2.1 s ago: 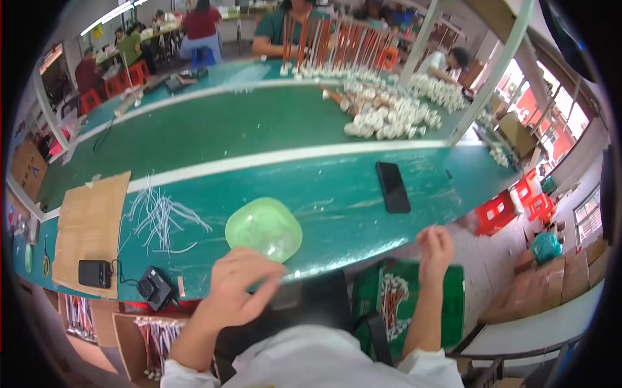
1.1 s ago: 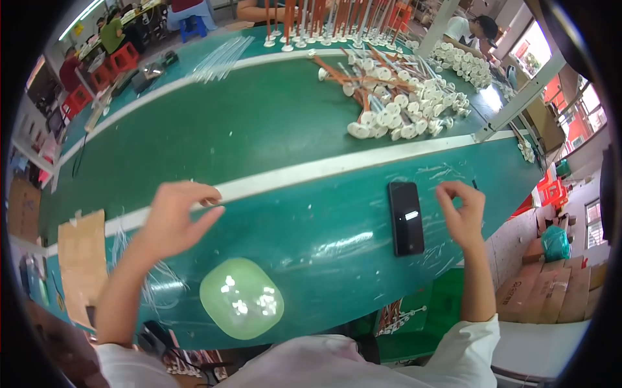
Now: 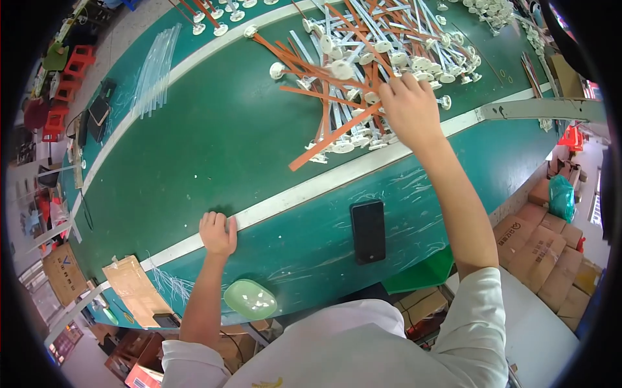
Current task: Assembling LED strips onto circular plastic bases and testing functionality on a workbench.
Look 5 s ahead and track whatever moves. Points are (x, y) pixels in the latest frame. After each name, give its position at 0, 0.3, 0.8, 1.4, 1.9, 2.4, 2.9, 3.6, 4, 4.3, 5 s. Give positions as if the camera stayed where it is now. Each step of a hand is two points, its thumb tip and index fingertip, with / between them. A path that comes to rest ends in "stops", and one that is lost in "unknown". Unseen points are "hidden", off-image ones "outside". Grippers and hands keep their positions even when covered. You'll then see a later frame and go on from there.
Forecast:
orange LED strip with round white base: (338, 134) (319, 162) (367, 236) (224, 227) (164, 244) (173, 217) (171, 214) stops
white LED strip with round white base: hidden (353, 125) (367, 214) (318, 214) (190, 208) (178, 209) (169, 216) stops
white LED strip with round white base: hidden hidden hidden (181, 205) (151, 238) (170, 221) stops
left hand: (234, 218)/(228, 225) (250, 218)/(243, 224) (334, 174)/(341, 163) (221, 205)/(245, 210) (167, 228)/(172, 236) (182, 225)/(177, 230) (179, 230)/(175, 233) (266, 194)/(252, 188) (269, 194)/(254, 187) stops
right hand: (391, 99)/(392, 95) (391, 157)/(393, 159) (402, 245)/(412, 246) (281, 252)/(293, 257) (198, 227)/(210, 226) (244, 201)/(234, 196) (361, 125)/(361, 116) (374, 24)/(389, 28) (344, 22)/(365, 26) (325, 12)/(369, 10) (361, 35)/(383, 29)

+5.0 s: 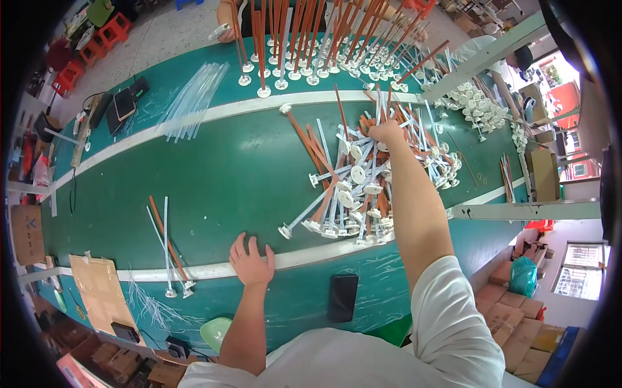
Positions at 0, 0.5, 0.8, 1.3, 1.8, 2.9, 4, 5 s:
large bundle of LED strips with white bases: (367, 170) (387, 175) (394, 180) (391, 178) (379, 171) (389, 171) (429, 183) (331, 227)
left hand: (268, 248)/(257, 238) (272, 247)/(260, 238) (316, 207)/(309, 201) (379, 161)/(351, 140) (399, 174)/(392, 164) (405, 160)/(392, 153) (441, 192)/(433, 165) (364, 230)/(338, 185)
right hand: (374, 133)/(392, 130) (397, 139)/(434, 127) (401, 145)/(437, 132) (393, 159)/(436, 143) (374, 178)/(411, 141) (425, 187)/(418, 150) (465, 202)/(473, 163) (378, 230)/(371, 204)

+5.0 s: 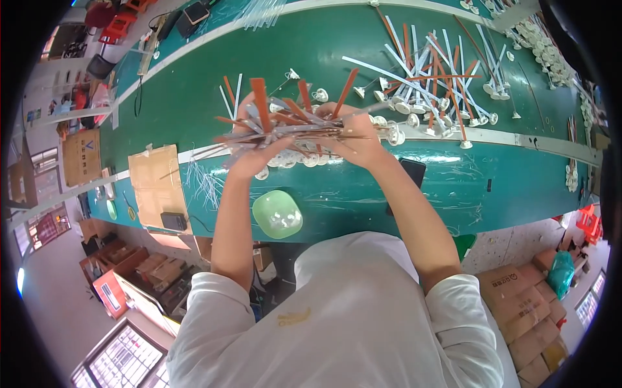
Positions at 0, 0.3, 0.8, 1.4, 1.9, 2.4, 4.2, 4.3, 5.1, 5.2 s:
large bundle of LED strips with white bases: (296, 134) (294, 142) (287, 152) (286, 160) (278, 160) (280, 156) (288, 145) (291, 144) stops
orange LED strip with round white base: hidden hidden hidden hidden hidden hidden (358, 188) (358, 188) (346, 171) (352, 170)
left hand: (292, 140)/(266, 95) (293, 150)/(283, 112) (270, 137)/(269, 113) (303, 183)/(296, 157) (296, 196)/(296, 158) (294, 200)/(331, 164) (289, 153)/(286, 126) (293, 152)/(292, 125) (291, 146)/(287, 120) (291, 143)/(293, 119)
right hand: (318, 144)/(321, 115) (311, 150)/(314, 100) (308, 161)/(302, 125) (323, 176)/(308, 144) (332, 165)/(306, 148) (323, 149)/(275, 135) (267, 89)/(266, 94) (300, 53)/(291, 62) (381, 184)/(377, 180) (387, 184)/(384, 179)

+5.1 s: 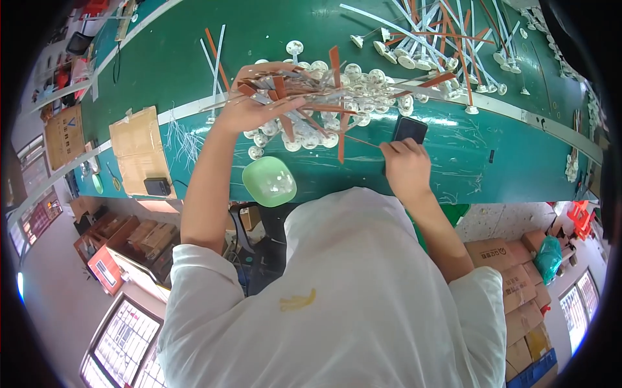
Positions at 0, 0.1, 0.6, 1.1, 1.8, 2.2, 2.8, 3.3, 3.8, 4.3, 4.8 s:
large bundle of LED strips with white bases: (303, 99) (305, 98) (304, 97) (301, 96) (310, 93) (302, 92) (308, 91) (306, 87) (303, 82) (303, 89) (307, 87)
orange LED strip with round white base: (355, 139) (361, 138) (351, 134) (372, 147) hidden hidden hidden hidden hidden hidden hidden
pair of LED strips with round white bases: hidden hidden hidden hidden hidden hidden hidden hidden hidden (273, 131) (232, 166)
left hand: (301, 100)/(299, 72) (301, 98)/(305, 72) (304, 104)/(306, 71) (302, 107)/(305, 70) (302, 109)/(308, 67) (320, 133)/(298, 47) (320, 108)/(315, 73) (315, 120)/(291, 30) (307, 137)/(303, 34) (271, 145)/(270, 140) (193, 200)/(194, 195)
right hand: (392, 154)/(389, 150) (399, 154)/(396, 149) (394, 160)/(391, 158) (432, 173)/(432, 169) (349, 118)/(349, 104) (339, 104)/(336, 85) (335, 108)/(370, 53) (300, 108)/(302, 46) (290, 105)/(303, 60) (314, 68)/(312, 64) (298, 103)/(314, 60)

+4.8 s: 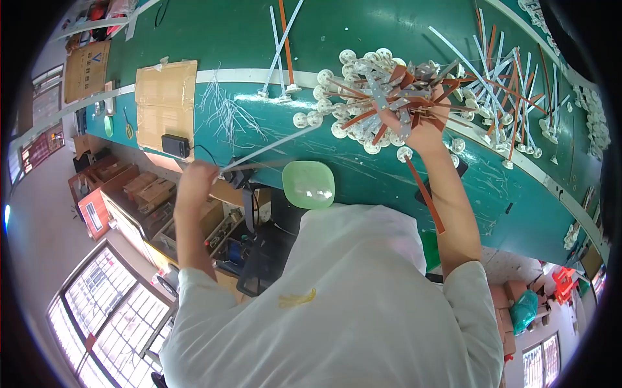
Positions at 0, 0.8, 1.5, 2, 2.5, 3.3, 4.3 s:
large bundle of LED strips with white bases: (387, 99) (389, 101) (386, 97) (392, 93) (303, 57) (278, 56) (304, 44)
left hand: (217, 172)/(220, 167) (348, 131)/(373, 68) (371, 139)/(388, 56) (390, 122)/(397, 82) (270, 53)/(301, 25) (296, 18)/(307, 20) (305, 14)/(274, 1)
right hand: (374, 111)/(402, 75) (376, 119)/(401, 79) (381, 120)/(407, 67) (378, 110)/(401, 70) (253, 94)/(309, 21) (277, 7)/(283, 15) (383, 31)/(378, 17)

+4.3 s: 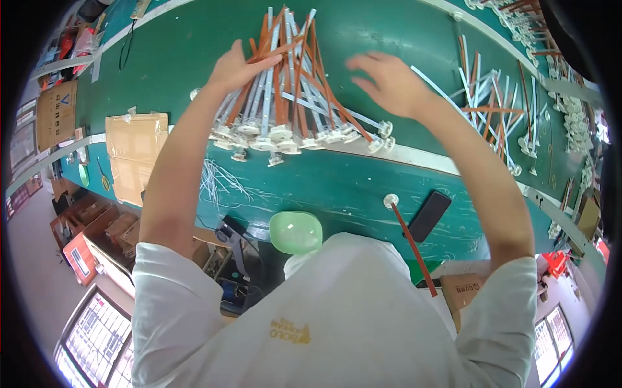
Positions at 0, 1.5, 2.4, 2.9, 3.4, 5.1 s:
large bundle of LED strips with white bases: (280, 92) (291, 84) stops
small bundle of LED strips with white bases: (484, 112) (466, 113) (454, 112) (457, 114) (460, 113) (476, 122)
left hand: (281, 59)/(244, 40) (404, 103)/(378, 94) (445, 116)/(438, 89) (451, 115)/(434, 85) (458, 116)/(458, 108) (462, 111)/(460, 96)
right hand: (369, 79)/(363, 61) (491, 132)/(498, 137) (468, 152)/(480, 111) (469, 126)/(480, 111) (469, 113)/(465, 93) (467, 160)/(527, 112)

